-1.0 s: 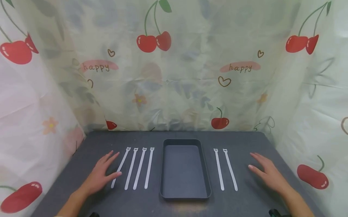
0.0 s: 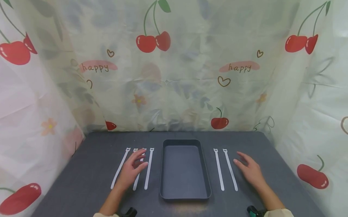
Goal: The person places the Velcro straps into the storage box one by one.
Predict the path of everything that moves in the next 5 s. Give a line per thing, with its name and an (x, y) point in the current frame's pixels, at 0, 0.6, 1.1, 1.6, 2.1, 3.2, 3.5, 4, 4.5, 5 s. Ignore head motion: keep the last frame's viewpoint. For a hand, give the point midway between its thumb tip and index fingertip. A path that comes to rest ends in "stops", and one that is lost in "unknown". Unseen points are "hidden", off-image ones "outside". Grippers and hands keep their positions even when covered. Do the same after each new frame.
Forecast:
white Velcro strap: (231, 170) (231, 170) (231, 170) (231, 170) (232, 171) (231, 169) (227, 166) (221, 162) (212, 161) (202, 159)
left hand: (148, 155) (156, 157) (163, 161) (163, 163) stops
right hand: (234, 154) (229, 158) (229, 159) (229, 159) (229, 158) (225, 156) (222, 153) (215, 148) (207, 146) (198, 145)

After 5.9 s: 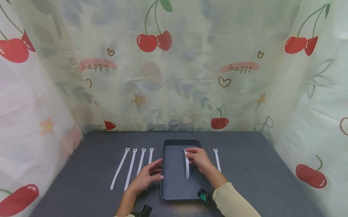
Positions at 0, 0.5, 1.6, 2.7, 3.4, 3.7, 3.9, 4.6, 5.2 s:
white Velcro strap: (188, 164) (184, 165) (184, 167) (178, 168) (172, 168) (170, 168) (168, 168) stops
right hand: (185, 151) (182, 154) (183, 156) (177, 157) (172, 157) (170, 157) (169, 157) (167, 157) (170, 152)

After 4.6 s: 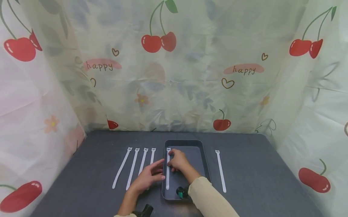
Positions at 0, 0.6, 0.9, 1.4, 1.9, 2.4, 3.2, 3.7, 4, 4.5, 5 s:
white Velcro strap: (221, 171) (221, 171) (221, 171) (221, 171) (221, 171) (221, 171) (221, 171) (227, 173) stops
right hand: (169, 157) (172, 153) (176, 151) (187, 146) (198, 143) (207, 144) (215, 152) (217, 155) (217, 155) (217, 156) (215, 157)

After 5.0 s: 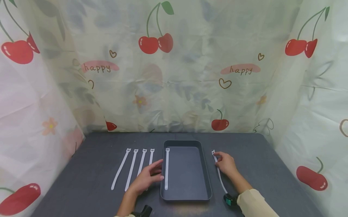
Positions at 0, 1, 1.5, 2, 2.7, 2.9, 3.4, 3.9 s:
white Velcro strap: (219, 172) (219, 172) (212, 167) (204, 164) (195, 164) (193, 164) (187, 166) (185, 167)
right hand: (214, 157) (213, 153) (206, 147) (199, 146) (191, 146) (190, 146) (185, 149) (184, 150)

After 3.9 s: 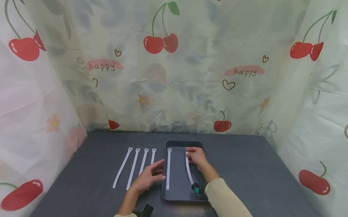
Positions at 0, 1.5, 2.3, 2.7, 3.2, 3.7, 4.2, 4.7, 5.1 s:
white Velcro strap: (188, 168) (184, 169) (177, 169) stops
right hand: (185, 151) (183, 154) (177, 154) (176, 154) (175, 154) (176, 152) (179, 148) (187, 142) (196, 143)

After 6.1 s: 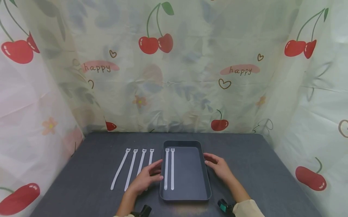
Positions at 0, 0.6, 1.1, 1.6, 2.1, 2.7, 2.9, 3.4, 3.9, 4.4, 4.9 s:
left hand: (164, 166) (163, 166) (164, 166) (159, 163) (140, 157) (128, 156) (127, 157) (124, 158) stops
right hand: (203, 155) (203, 159) (203, 159) stops

